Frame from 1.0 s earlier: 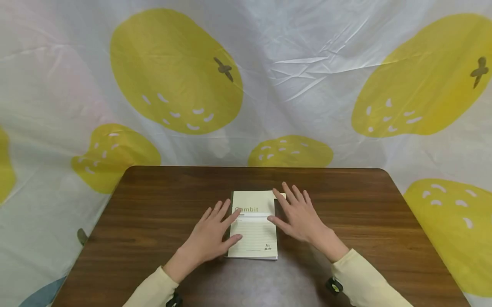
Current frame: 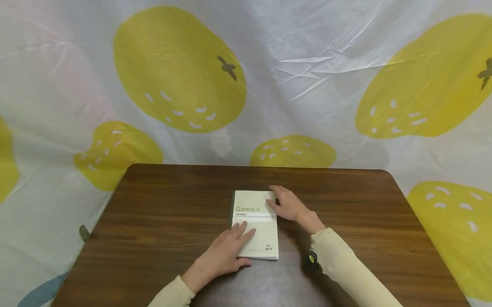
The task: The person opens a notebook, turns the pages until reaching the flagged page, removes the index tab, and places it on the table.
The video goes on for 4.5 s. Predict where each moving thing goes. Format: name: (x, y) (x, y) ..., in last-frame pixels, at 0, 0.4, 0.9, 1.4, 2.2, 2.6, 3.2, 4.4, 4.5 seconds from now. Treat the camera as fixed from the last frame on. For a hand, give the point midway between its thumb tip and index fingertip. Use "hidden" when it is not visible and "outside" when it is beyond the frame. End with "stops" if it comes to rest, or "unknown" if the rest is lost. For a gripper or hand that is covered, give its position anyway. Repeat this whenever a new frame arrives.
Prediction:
pale yellow lined notebook: (254, 224) (255, 224) (254, 222) (254, 223) (247, 223) (240, 222) (229, 222) stops
left hand: (255, 239) (255, 238) (265, 235) (256, 229) (231, 222) (218, 218) (219, 227) (238, 229) (240, 230)
right hand: (270, 190) (271, 186) (267, 177) (259, 173) (246, 191) (242, 200) (239, 203) (238, 194) (239, 194)

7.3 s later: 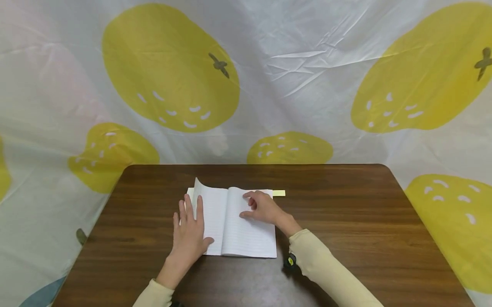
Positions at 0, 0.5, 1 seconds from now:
left hand: (212, 215) (226, 221) (235, 225)
right hand: (245, 203) (240, 199) (237, 194)

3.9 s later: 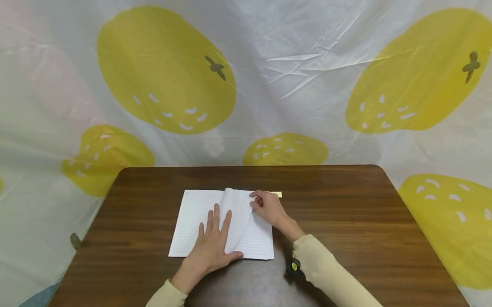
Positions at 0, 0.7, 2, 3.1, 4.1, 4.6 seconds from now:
left hand: (239, 227) (219, 219) (233, 228) unknown
right hand: (253, 197) (248, 205) (235, 199) (252, 199) (258, 197) (251, 205)

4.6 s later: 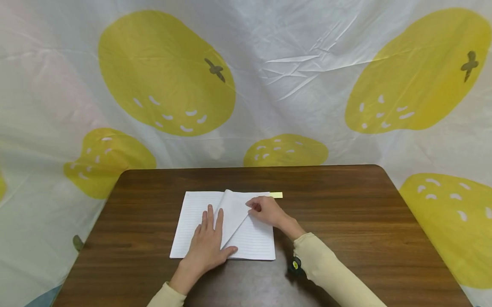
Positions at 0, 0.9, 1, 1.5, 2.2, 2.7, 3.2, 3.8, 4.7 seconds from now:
left hand: (232, 224) (220, 218) (223, 220) (235, 228) (236, 229) (235, 229) (235, 228) (228, 223) (221, 207)
right hand: (251, 206) (245, 208) (242, 206) (235, 201) (238, 203) (248, 201) (253, 200) (259, 199) (254, 206)

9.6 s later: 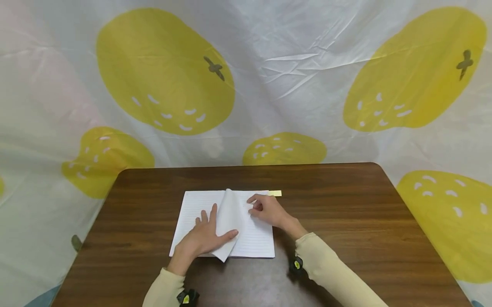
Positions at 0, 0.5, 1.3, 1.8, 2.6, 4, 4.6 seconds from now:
left hand: (229, 215) (218, 218) (222, 222) unknown
right hand: (252, 205) (248, 210) (240, 202) (235, 199) (233, 200) (262, 194) (268, 193)

